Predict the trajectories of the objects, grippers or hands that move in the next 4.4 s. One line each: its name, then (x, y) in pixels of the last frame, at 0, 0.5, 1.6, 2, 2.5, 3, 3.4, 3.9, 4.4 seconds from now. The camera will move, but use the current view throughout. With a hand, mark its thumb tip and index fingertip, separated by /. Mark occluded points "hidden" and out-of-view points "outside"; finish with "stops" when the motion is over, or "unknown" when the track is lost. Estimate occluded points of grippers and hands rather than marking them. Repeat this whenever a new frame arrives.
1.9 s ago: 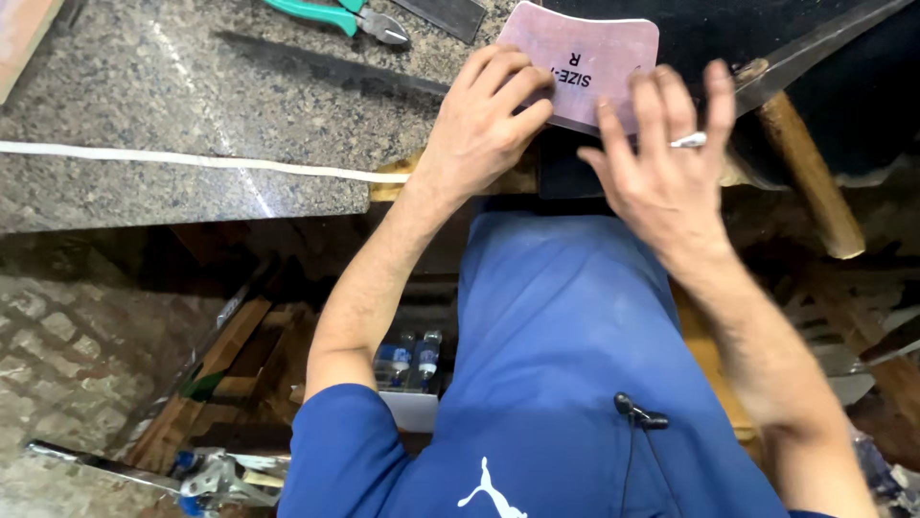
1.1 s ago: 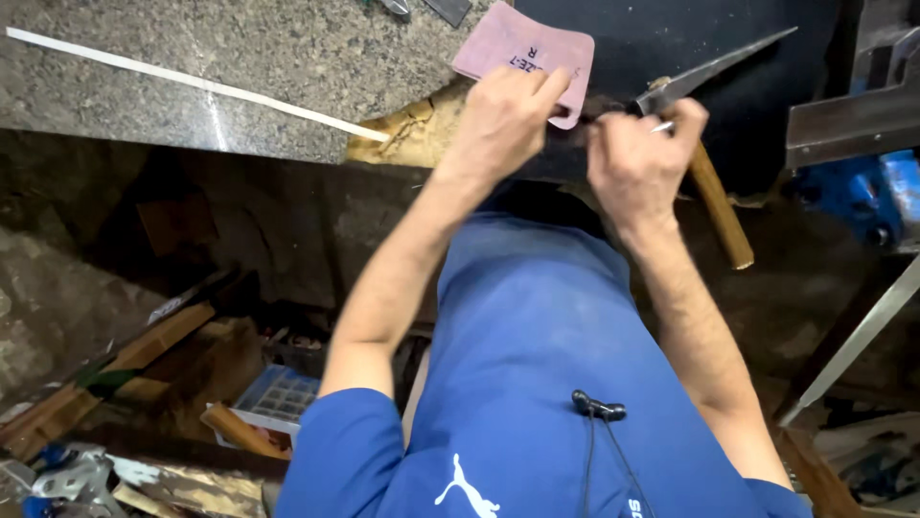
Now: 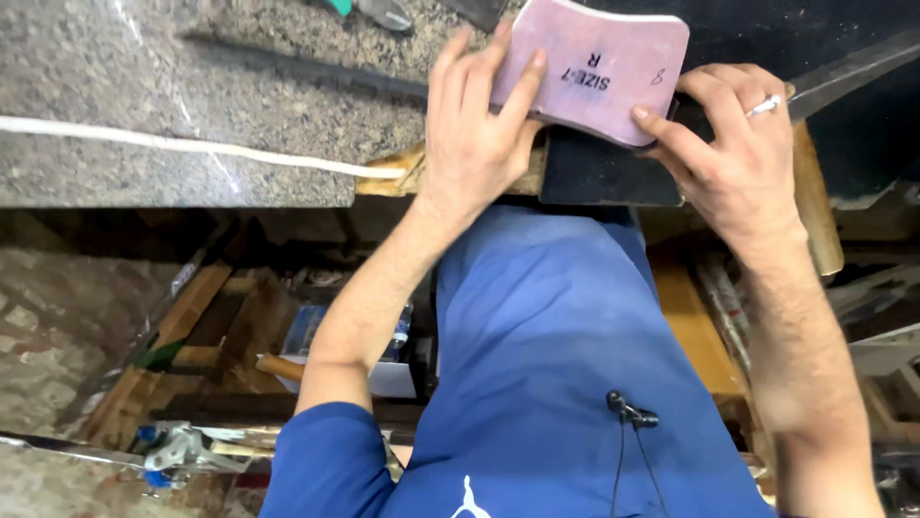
template block, pink on one side with green floral back: (592, 72) (586, 85) (573, 72) stops
dark steel strip with a bent end: (402, 89) (403, 123) (415, 119) (912, 173) hidden hidden hidden hidden hidden
wooden-handled hammer: (808, 173) (808, 173) (808, 173) (826, 166) outside hidden hidden hidden (829, 60)
left hand: (527, 117)/(536, 53) (560, 141)/(531, 74) (563, 138)/(575, 120) (682, 148)/(823, 143) unknown
right hand: (653, 147)/(640, 112) (650, 152)/(636, 119) (752, 172)/(834, 144) (799, 200)/(814, 166) outside unknown

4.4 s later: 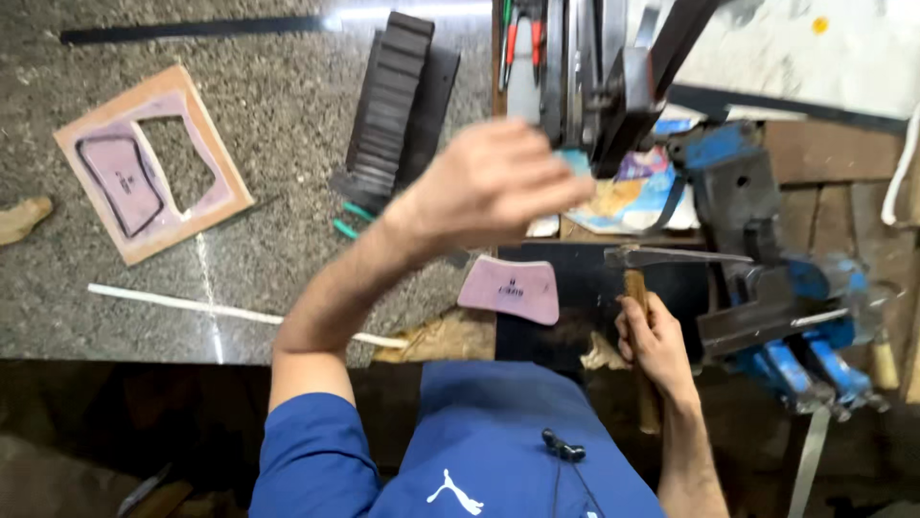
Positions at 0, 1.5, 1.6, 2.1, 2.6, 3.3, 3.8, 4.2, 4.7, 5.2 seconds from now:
template block, pink on one side with green floral back: (509, 289) (534, 299) (549, 304) (724, 331) (811, 401) (855, 434) (751, 318) (575, 285) (572, 299) (572, 299)
dark steel strip with a bent end: (632, 230) (427, 327) (547, 346) (615, 348) (735, 366) (759, 380) (644, 409) (636, 258) (635, 275) (754, 449)
wooden-handled hammer: (634, 295) (635, 339) (635, 339) (635, 339) (635, 339) (635, 339) (635, 339) (635, 339) (633, 323) (705, 477)
left hand: (559, 178)/(579, 180) (527, 335)/(531, 289) (539, 351)/(536, 297) (633, 324)/(661, 240) (734, 402)/(770, 318) (744, 410)/(774, 357) (701, 389)/(722, 291) (622, 286)/(631, 246) (613, 304)/(628, 273) (718, 457)/(730, 451)
right hand: (626, 297)/(621, 303) (563, 353)/(589, 288) (591, 369)/(642, 300) (664, 366)/(736, 313) (730, 381)/(796, 303) (744, 384)/(825, 333) (700, 346)/(738, 302) (596, 304)/(605, 280) (628, 351)/(649, 340) (666, 464)/(671, 459)

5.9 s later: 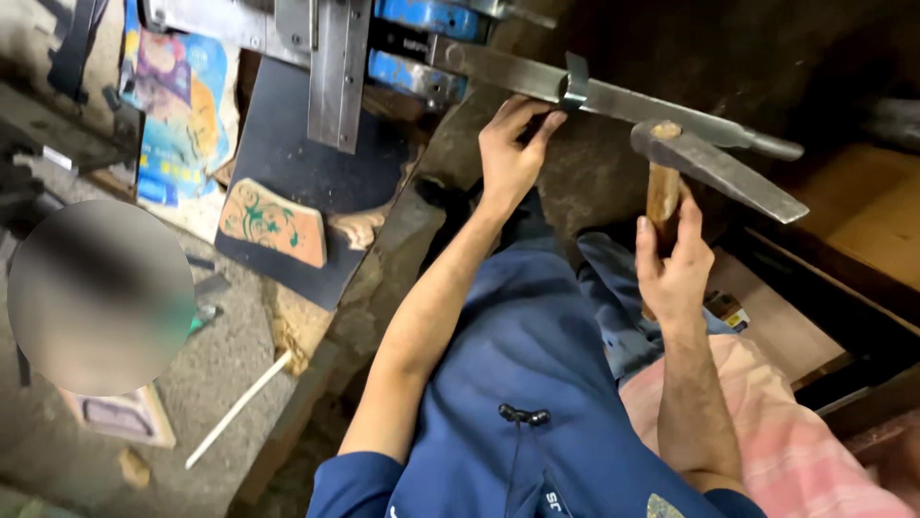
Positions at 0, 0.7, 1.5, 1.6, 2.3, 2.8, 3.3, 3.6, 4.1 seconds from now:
template block, pink on one side with green floral back: (273, 223) (273, 223) (273, 223) (273, 223) (279, 200) outside outside outside outside
dark steel strip with a bent end: (574, 89) (575, 84) (224, 238) (146, 290) (13, 444) outside outside outside outside
wooden-handled hammer: (663, 187) (633, 147) (435, 223) (382, 223) (381, 181) stops
left hand: (560, 118)/(549, 108) (561, 117)/(551, 107) (251, 276)/(208, 261) (190, 337)/(140, 312) (70, 451)/outside outside outside outside outside
right hand: (642, 219)/(680, 191) (617, 182)/(634, 152) (465, 234)/(450, 168) (411, 244)/(391, 188) (326, 203)/(285, 129) (137, 300)/(43, 222) (71, 310)/outside (53, 340)/outside (57, 338)/outside

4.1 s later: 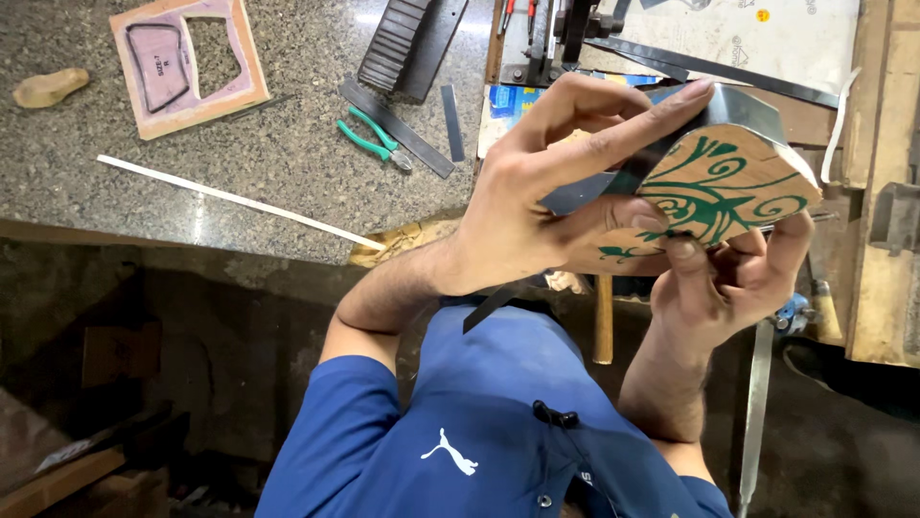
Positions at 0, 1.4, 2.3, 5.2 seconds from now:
template block, pink on one side with green floral back: (707, 199) (685, 203) (641, 201) (553, 244)
dark steel strip with a bent end: (640, 165) (635, 160) (551, 192) hidden
steel lever handle of the blue bender: (758, 410) (758, 410) (758, 410) (709, 513)
left hand: (661, 234)/(676, 111) (643, 186)/(668, 117) (605, 162)/(611, 60) unknown
right hand: (680, 228)/(771, 178) (659, 232)/(761, 184) (634, 233)/(692, 197) outside

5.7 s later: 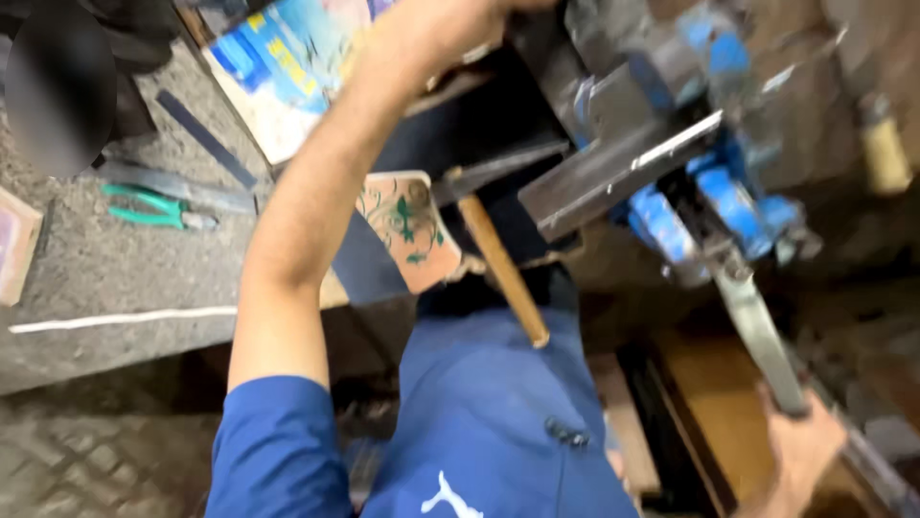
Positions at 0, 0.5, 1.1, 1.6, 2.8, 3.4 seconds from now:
template block, pink on one side with green floral back: (407, 230) (407, 230) (407, 230) (407, 230) outside outside
dark steel strip with a bent end: hidden (575, 11) outside (149, 447) outside outside
steel lever handle of the blue bender: (762, 342) (770, 311) (733, 370) stops
left hand: (496, 20)/(535, 6) outside outside (103, 396)/outside outside unknown
right hand: (762, 388)/(782, 397) (757, 362)/(782, 369) (432, 337)/(492, 312) (356, 265)/(360, 203) (269, 463)/(237, 380) outside

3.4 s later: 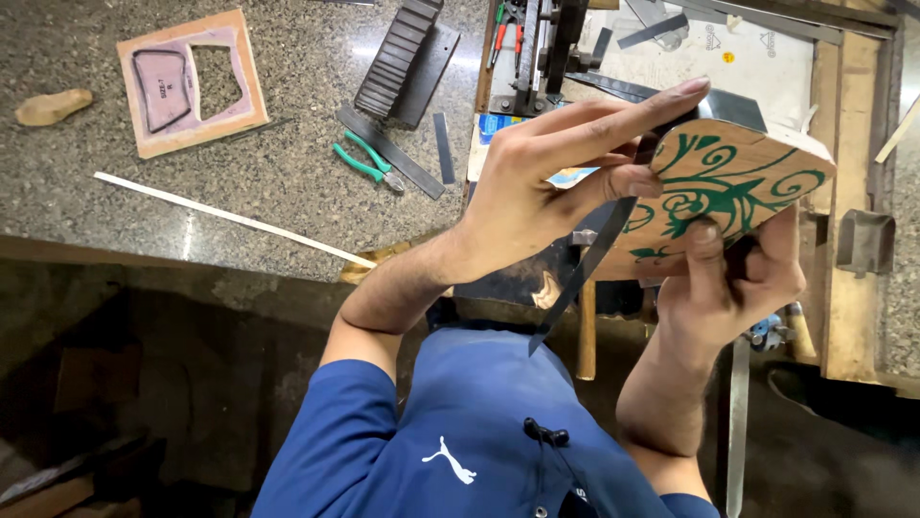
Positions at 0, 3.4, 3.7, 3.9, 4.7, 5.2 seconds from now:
template block, pink on one side with green floral back: (712, 199) (532, 274) (532, 274) (532, 274) (532, 274) (530, 262)
dark steel strip with a bent end: (618, 219) (654, 215) (660, 211) (698, 194) (646, 87) (497, 183)
steel lever handle of the blue bender: (737, 429) outside outside (698, 516) (723, 409) (723, 409)
left hand: (652, 184)/(673, 100) (633, 197)/(659, 205) (640, 193)/(662, 197) (656, 183)/(688, 186) (632, 163)/(642, 62) (510, 142)/(505, 69)
right hand: (703, 212)/(749, 167) outside outside outside (617, 236)/(639, 202) (522, 269)/(569, 238)

